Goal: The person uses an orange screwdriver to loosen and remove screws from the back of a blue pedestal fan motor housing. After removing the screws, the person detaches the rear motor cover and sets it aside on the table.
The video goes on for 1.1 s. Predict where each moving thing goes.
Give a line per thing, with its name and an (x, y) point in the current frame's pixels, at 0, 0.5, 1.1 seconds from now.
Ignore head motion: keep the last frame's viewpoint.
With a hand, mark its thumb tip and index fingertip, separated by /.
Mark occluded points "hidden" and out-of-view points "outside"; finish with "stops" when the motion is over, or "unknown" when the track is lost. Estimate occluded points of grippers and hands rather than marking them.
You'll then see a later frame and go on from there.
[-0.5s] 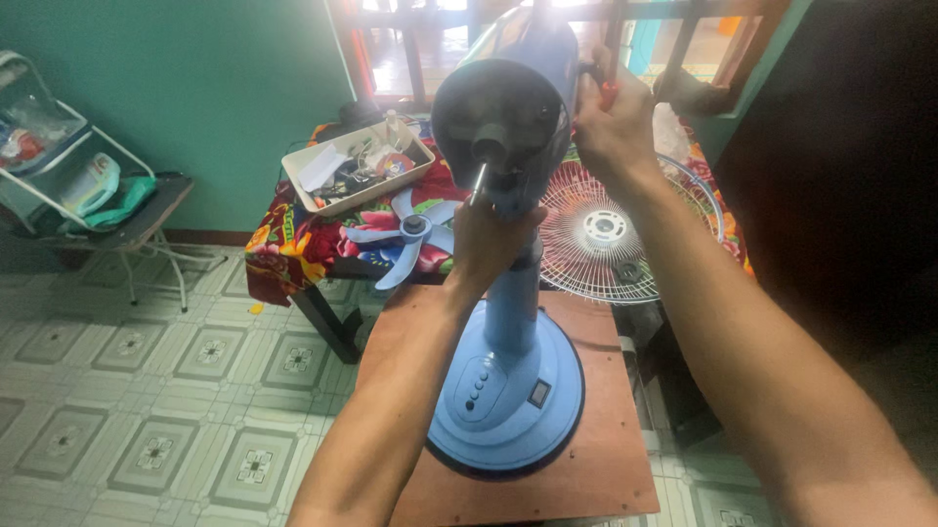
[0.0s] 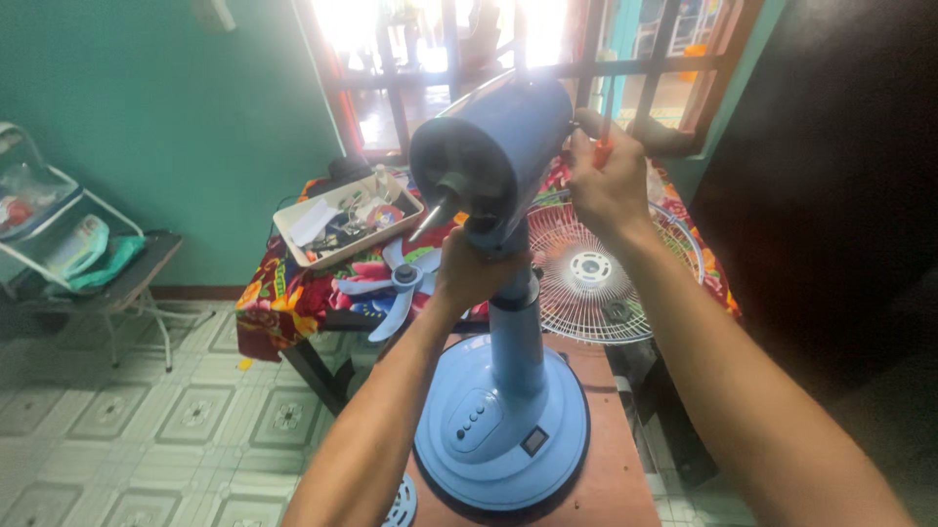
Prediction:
blue pedestal fan: (510, 293) (512, 278) (513, 273)
orange screwdriver: (601, 149) (630, 174) (619, 159)
right hand: (575, 130)/(570, 113) (598, 159)/(601, 139) (599, 139)/(604, 123)

